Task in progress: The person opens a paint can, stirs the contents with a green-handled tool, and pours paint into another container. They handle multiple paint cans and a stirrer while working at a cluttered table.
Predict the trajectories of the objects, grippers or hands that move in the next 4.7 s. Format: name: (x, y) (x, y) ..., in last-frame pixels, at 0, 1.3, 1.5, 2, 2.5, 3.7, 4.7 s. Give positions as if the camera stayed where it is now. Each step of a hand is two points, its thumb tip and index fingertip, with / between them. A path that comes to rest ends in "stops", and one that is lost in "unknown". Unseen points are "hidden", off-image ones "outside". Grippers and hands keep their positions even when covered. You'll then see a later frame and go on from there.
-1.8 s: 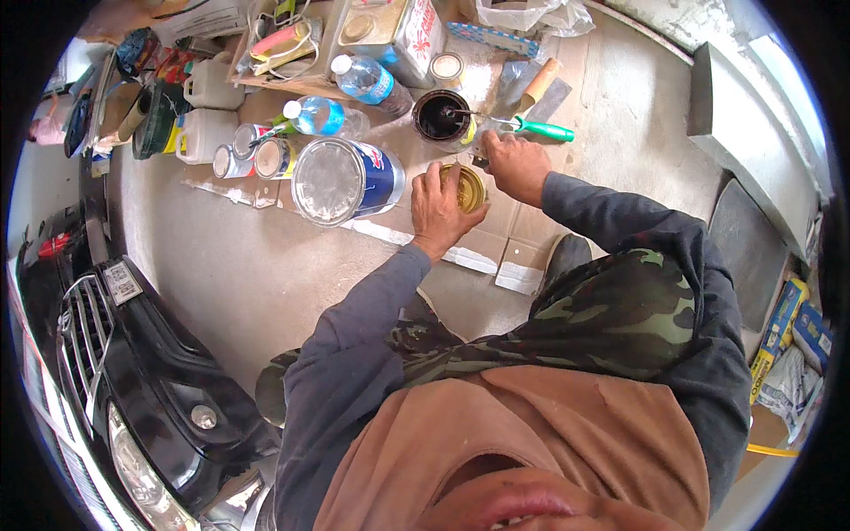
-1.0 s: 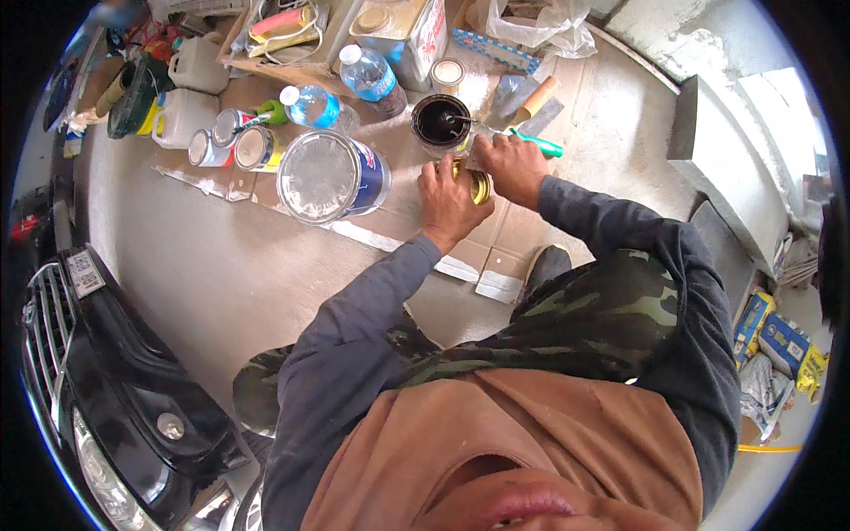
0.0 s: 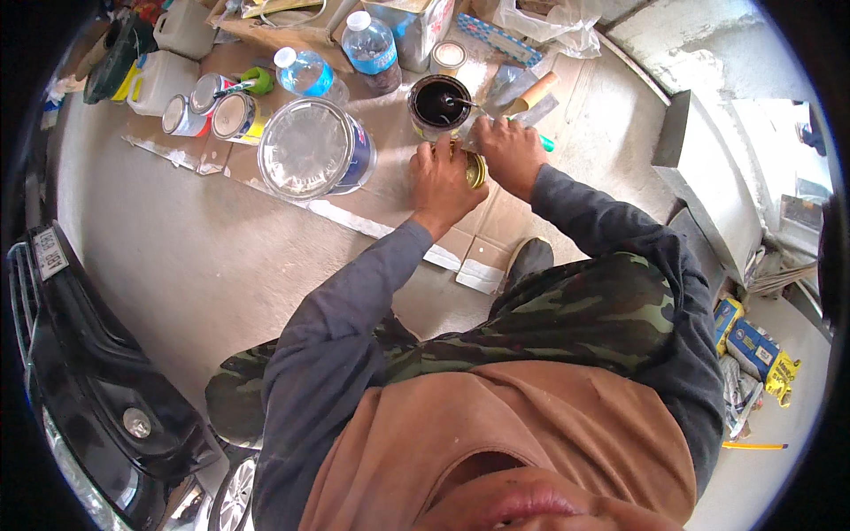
yellow and green paint can: (465, 171) (444, 181) (443, 180) (444, 179) (444, 181) (449, 183) (442, 185)
round gold paint can lid: (467, 170) (463, 171) (458, 171) (456, 173) (457, 175) (449, 181) (438, 182)
small metal scraper blade: (469, 138) (474, 145) (485, 147) (483, 148) (487, 147) (468, 148) (456, 143)
left hand: (481, 184)/(465, 148) (487, 181)/(473, 159) (485, 183)/(475, 159) (485, 187)/(476, 163) (483, 186)/(476, 162) (474, 197)/(466, 167) (443, 208)/(448, 168)
right hand: (487, 146)/(493, 131) (490, 146)/(488, 132) (499, 150)/(491, 128) (502, 154)/(489, 130) (498, 152)/(487, 129) (483, 160)/(477, 132) (459, 153)/(460, 127)

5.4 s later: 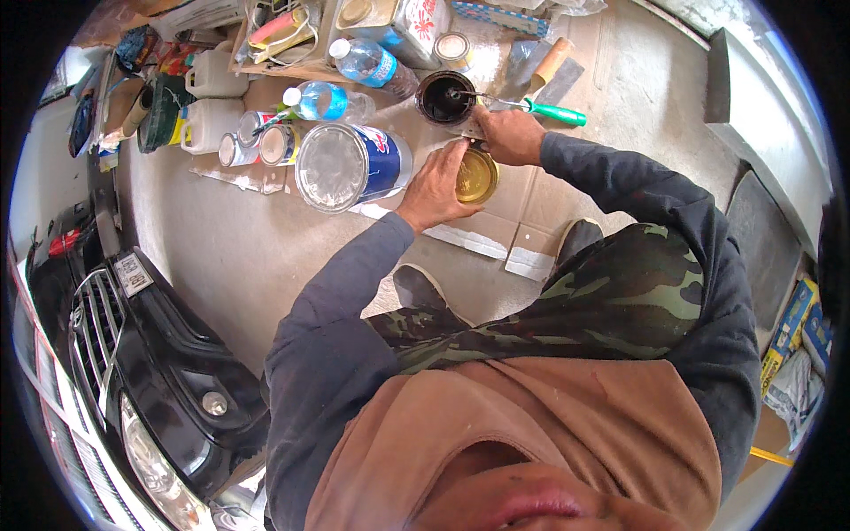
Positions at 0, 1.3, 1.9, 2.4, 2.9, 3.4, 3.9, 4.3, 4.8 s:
round gold paint can lid: (470, 177) (455, 176) (448, 180) (440, 177) (443, 177) (394, 166) (383, 118) (356, 114) (319, 155)
left hand: (477, 205)/(464, 142) (474, 194)/(450, 148) (466, 196)/(441, 146) (457, 192)/(447, 148) (461, 195)/(449, 150) (362, 151)/(403, 135) (340, 113)/(384, 92) (305, 120)/(347, 100) (263, 151)/(306, 139)
right hand: (480, 144)/(481, 119) outside (506, 178)/(501, 133) (544, 180)/(538, 151) (560, 177)/(553, 155) (564, 133)/(558, 106) (547, 123)/(541, 96) (534, 121)/(534, 109) (540, 122)/(540, 105)

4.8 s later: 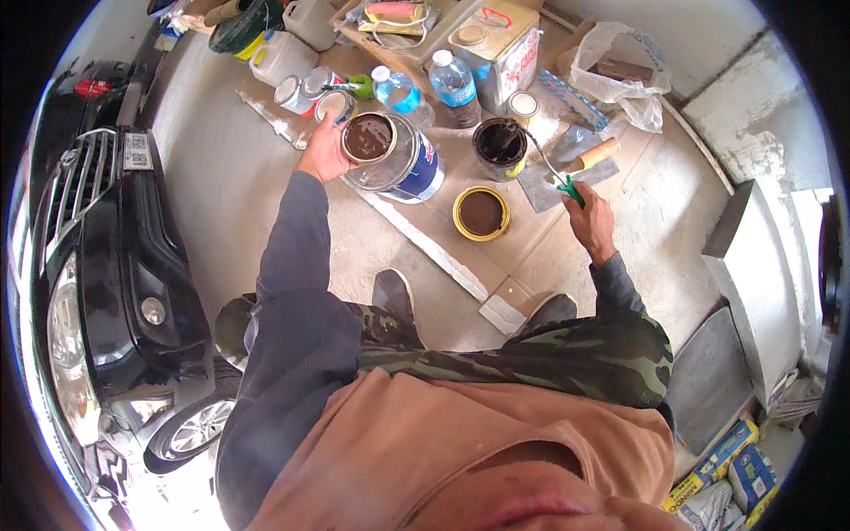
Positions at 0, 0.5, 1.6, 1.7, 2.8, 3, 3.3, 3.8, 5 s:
yellow and green paint can: (481, 212) (481, 212) (481, 220) (481, 220) (450, 197) (453, 189) (463, 179) (471, 171) (467, 163)
round gold paint can lid: (368, 137) (379, 142) stops
green-handled paint roller: (556, 177) (549, 183) (566, 175) (566, 175) (567, 166) (573, 162) (579, 158) (580, 155) (553, 159)
left hand: (328, 106)/(367, 117) (346, 100)/(378, 122) (495, 261)/(445, 215) (502, 259)/(449, 215) (469, 222)/(417, 179) (474, 213)/(425, 170) (483, 203)/(440, 155) (482, 185)/(460, 138) (476, 174)/(459, 125)
right hand: (566, 198)/(571, 184) (558, 207)/(564, 194) (572, 202)/(579, 189) (573, 202)/(579, 188) (572, 192)/(578, 178) (577, 190)/(581, 175) (582, 188)/(586, 172) (586, 183)/(589, 170) (566, 188)/(568, 175)

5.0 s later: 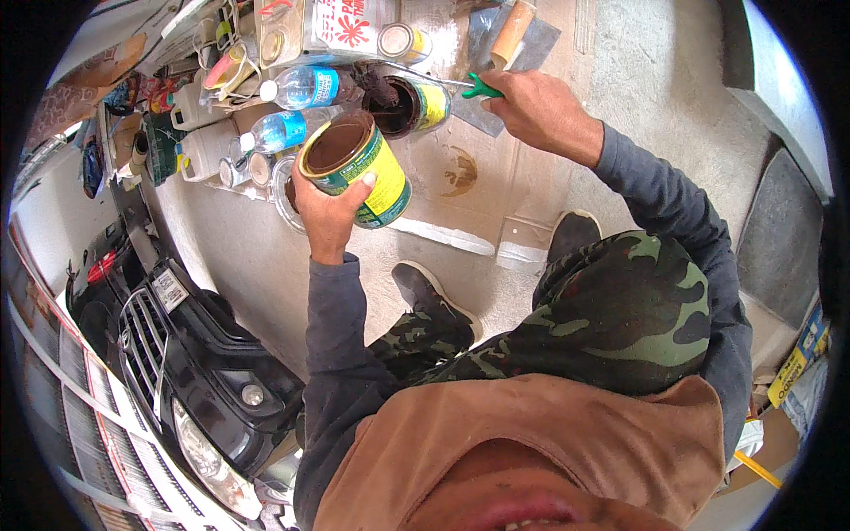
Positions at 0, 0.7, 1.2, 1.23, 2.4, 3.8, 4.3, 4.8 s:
green-handled paint roller: (454, 82) (456, 85) (456, 87) (456, 87) (450, 85) (436, 93) (445, 96) (461, 102)
left hand: (370, 176)/(324, 139) (371, 173)/(331, 133) (364, 176)/(331, 135) (363, 177)/(333, 136) (362, 179)/(328, 134) (371, 179)/(338, 129) (358, 176)/(337, 132) (354, 177)/(325, 131)
right hand: (491, 104)/(488, 84) (493, 104)/(495, 87) (493, 105)/(491, 84) (494, 106)/(491, 84) (500, 100)/(485, 80) (484, 104)/(470, 79) (494, 107)/(480, 84) (501, 119)/(495, 100)

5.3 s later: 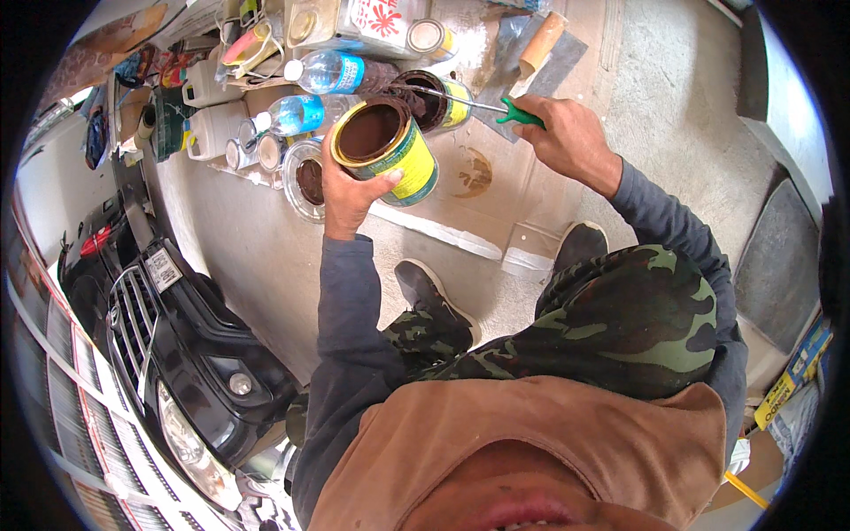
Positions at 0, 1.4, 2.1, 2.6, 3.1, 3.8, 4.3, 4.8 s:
yellow and green paint can: (385, 151) (389, 161) (390, 166) (352, 177) (359, 157) (375, 183) (404, 189) (415, 174)
green-handled paint roller: (487, 106) (482, 105) (483, 96) (485, 93) (478, 103) (488, 101) (494, 117) (493, 126)
left hand: (399, 174)/(353, 118) (415, 191)/(363, 129) (412, 198)/(364, 132) (313, 227)/(309, 168) (366, 198)/(322, 135) (368, 227)/(332, 157) (438, 216)/(366, 170) (449, 193)/(388, 161)
right hand: (522, 128)/(519, 108) (519, 122)/(517, 102) (521, 115)/(516, 92) (525, 114)/(516, 89) (517, 122)/(514, 97) (522, 118)/(520, 99) (525, 138)/(526, 119) (525, 156)/(525, 132)

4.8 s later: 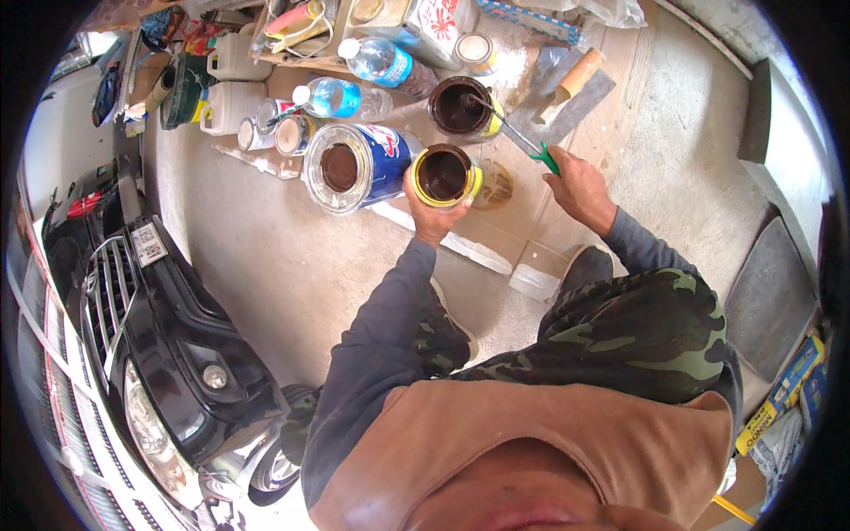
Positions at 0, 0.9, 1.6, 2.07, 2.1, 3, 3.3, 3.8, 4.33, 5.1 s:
thin wooden stick: hidden hidden hidden hidden hidden hidden hidden (306, 58) (327, 69) (340, 52)
left hand: (470, 202)/(415, 162) (465, 203)/(405, 177) (470, 248)/(455, 239) (507, 279)/(504, 272) (504, 279)/(503, 271) (306, 60)/(304, 50) (308, 59)/(310, 56) (311, 50)/(316, 53) (316, 60)/(318, 59) (312, 50)/(329, 53)
right hand: (549, 176)/(551, 154) (557, 180)/(559, 156) (603, 101)/(600, 97) (590, 56)/(587, 44) (587, 60)/(585, 49) (568, 150)/(555, 120) (482, 135)/(474, 120) (297, 56)/(305, 50) (312, 59)/(322, 46) (322, 52)/(328, 46)

